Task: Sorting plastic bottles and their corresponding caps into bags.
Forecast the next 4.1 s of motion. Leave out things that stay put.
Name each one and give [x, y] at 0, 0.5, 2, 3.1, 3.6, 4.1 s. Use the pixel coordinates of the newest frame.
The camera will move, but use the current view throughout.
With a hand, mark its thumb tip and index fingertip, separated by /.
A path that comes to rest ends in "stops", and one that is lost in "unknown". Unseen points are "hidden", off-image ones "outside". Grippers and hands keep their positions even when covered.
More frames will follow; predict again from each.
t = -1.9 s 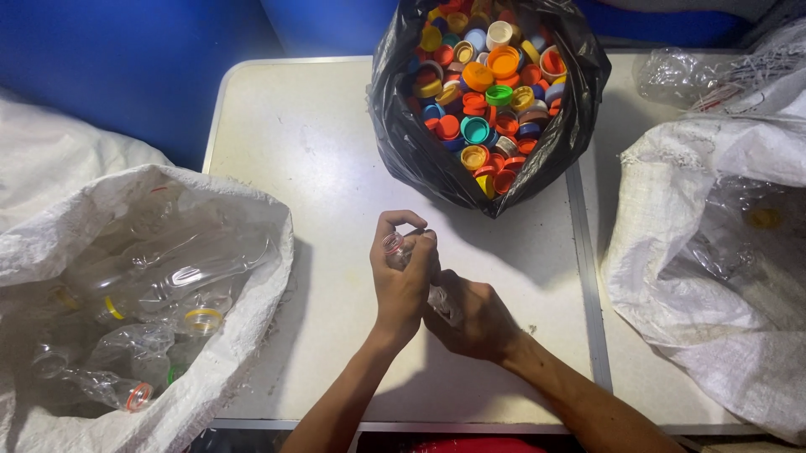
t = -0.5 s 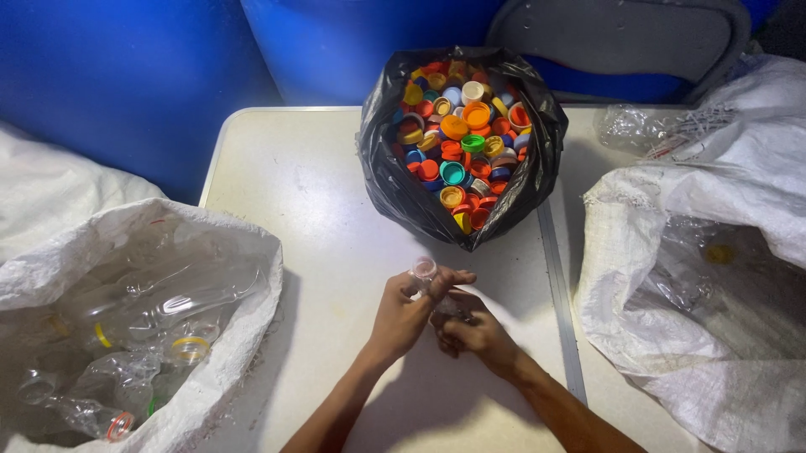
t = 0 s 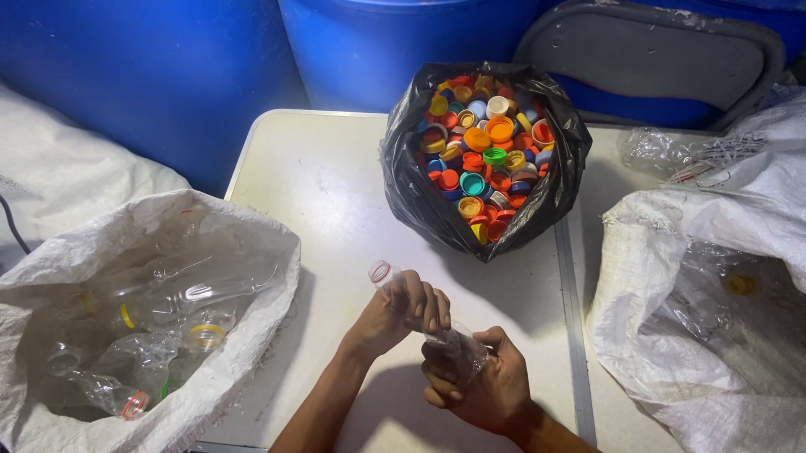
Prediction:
clear plastic bottle with red neck ring: [435, 327] [423, 324] [430, 304] [246, 322] [180, 391] [185, 374]
left hand: [391, 289]/[414, 313] [389, 275]/[416, 307] [427, 265]/[439, 274] [416, 255]/[424, 259] [423, 252]/[429, 254] [433, 256]/[438, 256]
right hand: [475, 331]/[443, 358] [471, 351]/[413, 370] [436, 343]/[437, 344] [303, 346]/[300, 298] [212, 388]/[195, 357] [203, 393]/[219, 362]

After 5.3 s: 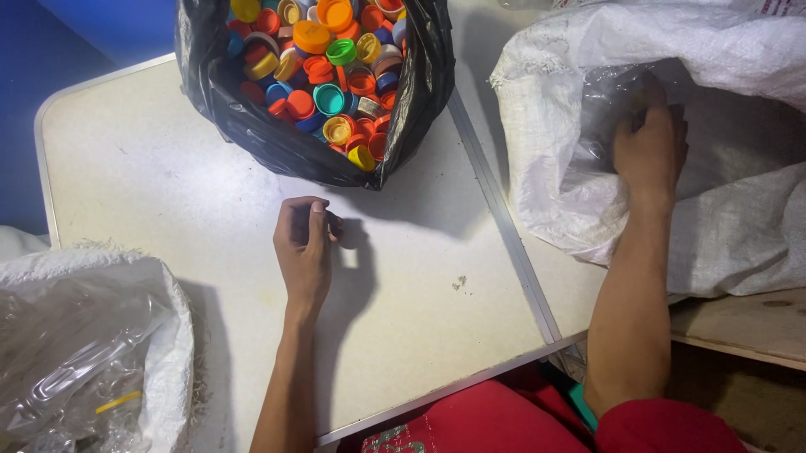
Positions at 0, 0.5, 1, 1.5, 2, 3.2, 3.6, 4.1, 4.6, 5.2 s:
clear plastic bottle with yellow neck ring: hidden hidden hidden [377, 230] [344, 261] [350, 229] [364, 245] [411, 237] [415, 224] [258, 179]
yellow bottle cap: hidden hidden hidden [410, 170] hidden [432, 129] hidden hidden hidden hidden
left hand: [319, 203]/[326, 204] [321, 203]/[327, 205] [324, 205]/[330, 208] [399, 277]/[378, 207] [348, 234]/[392, 249] [342, 250]/[362, 242] [334, 259]/[375, 247] [366, 303]/[385, 300] [383, 290]/[392, 288] [369, 257]/[360, 228]
right hand: [628, 116]/[650, 80] [732, 122]/[740, 104] unknown

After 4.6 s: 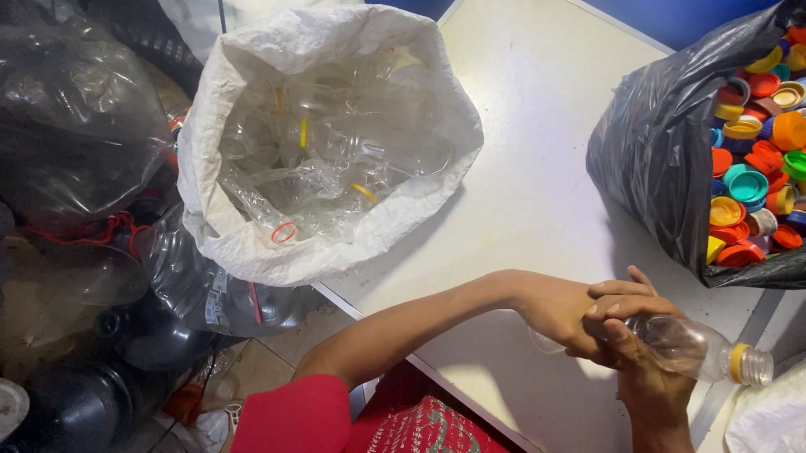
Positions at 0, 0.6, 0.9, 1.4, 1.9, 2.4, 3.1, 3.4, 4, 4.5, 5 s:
clear plastic bottle with yellow neck ring: [649, 342] [656, 209] [362, 124] [346, 115] stops
clear plastic bottle with white neck ring: hidden hidden hidden hidden hidden hidden outside outside [623, 287] [630, 320] [622, 317]
white bottle cap with blue top: hidden hidden hidden hidden hidden hidden hidden outside [605, 226] [659, 306] [661, 335]
left hand: [608, 366]/[594, 363] [613, 328]/[617, 298] [604, 304]/[602, 291] [591, 293]/[589, 279] [607, 305]/[610, 288] [625, 307]/[624, 295] [631, 310]/[634, 297] [630, 340]/[627, 317] [658, 289]/[674, 273] [651, 352]/[656, 332] [619, 334]/[644, 283]
right hand: [604, 325]/[612, 321] [611, 211]/[673, 169] [352, 145]/[336, 84] [313, 96]/[307, 67] [406, 184]/[383, 133] outside outside outside [651, 326]/[615, 306] [689, 354]/[686, 327] [653, 338]/[664, 334]

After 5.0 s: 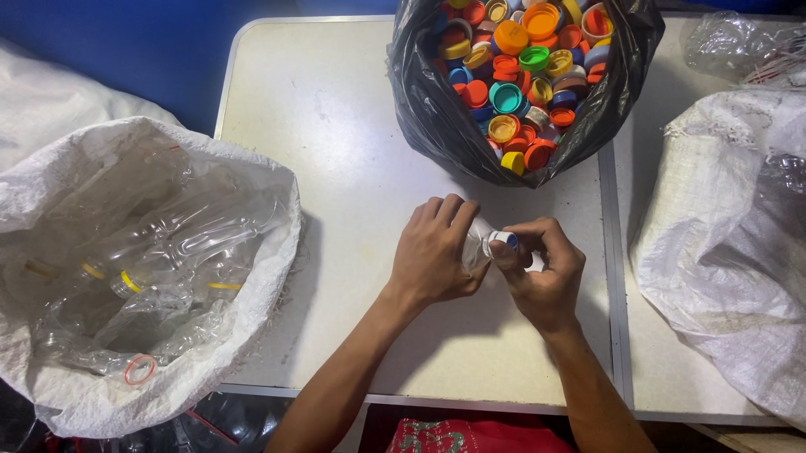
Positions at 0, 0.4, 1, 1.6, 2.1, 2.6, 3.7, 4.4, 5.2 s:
clear plastic bottle with white neck ring: [474, 245] [463, 236] [459, 305] [452, 256] [441, 242] [444, 264] [438, 264] [446, 325] [449, 320]
white bottle cap with blue top: [504, 242] [497, 231] [558, 276] hidden hidden hidden hidden hidden hidden
left hand: [485, 259]/[474, 207] [466, 256]/[459, 208] [464, 346]/[479, 348] [475, 256]/[490, 239] [439, 240]/[463, 200] [445, 267]/[486, 244] [441, 231]/[462, 240] [465, 308]/[458, 318] [482, 291]/[452, 306]
right hand: [495, 249]/[511, 238] [493, 243]/[491, 219] [559, 296]/[564, 263] [529, 157]/[539, 127] [437, 281]/[466, 208] [441, 290]/[429, 277] [441, 282]/[432, 285] [466, 370]/[440, 381] [450, 378]/[437, 374]

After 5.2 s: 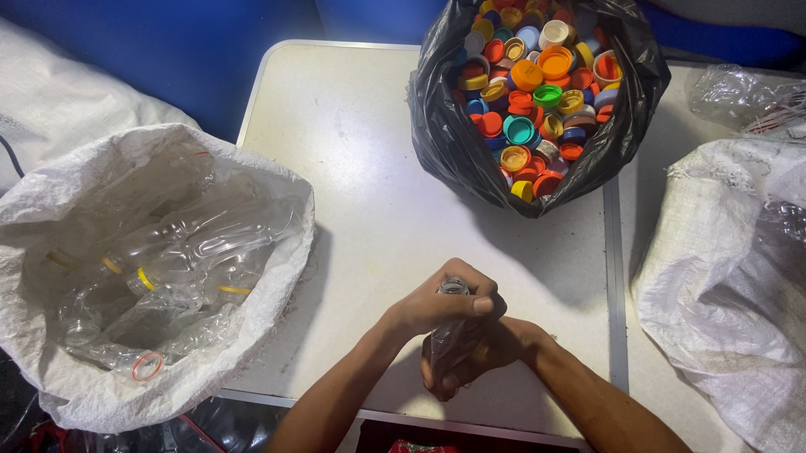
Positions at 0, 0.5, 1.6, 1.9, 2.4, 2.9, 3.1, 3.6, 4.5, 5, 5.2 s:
clear plastic bottle with white neck ring: [451, 330] [448, 315] [456, 277] [454, 269] [458, 270] [438, 275] [436, 260] [431, 254] [189, 224] [141, 205] [146, 199]
left hand: [486, 302]/[455, 317] [480, 276]/[458, 307] [481, 244]/[467, 275] [477, 238]/[467, 270] [486, 234]/[478, 266] [446, 220]/[455, 245] [393, 201]/[425, 221] [372, 195]/[415, 205] [397, 190]/[418, 207] [404, 193]/[421, 213] [414, 197]/[427, 216]
right hand: [448, 388]/[436, 383] [439, 369]/[440, 360] [431, 311]/[442, 263] [431, 310]/[437, 269] [445, 290]/[447, 275] [422, 320]/[437, 246] [422, 303]/[439, 234] [425, 300]/[443, 232] [220, 228]/[161, 221] [169, 232]/[129, 209] [188, 246]/[161, 211]

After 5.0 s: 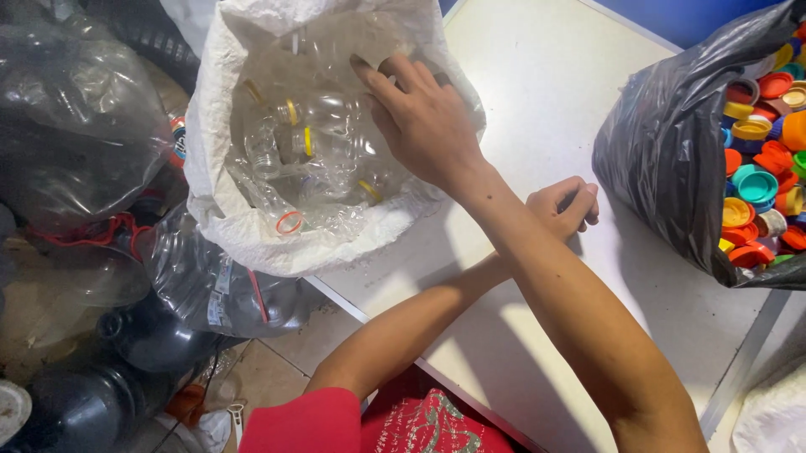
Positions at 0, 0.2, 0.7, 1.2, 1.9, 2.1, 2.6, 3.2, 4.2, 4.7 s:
white woven sack with purple print: [771, 415] [771, 415] [771, 415] [771, 415] outside outside outside outside outside outside
left hand: [595, 189]/[591, 217] [602, 199]/[594, 223] [637, 226]/[629, 224] [682, 209]/[667, 212] outside outside outside outside outside outside
right hand: [370, 102]/[355, 59] [382, 126]/[381, 78] [577, 254]/[579, 234] outside outside outside outside outside outside outside

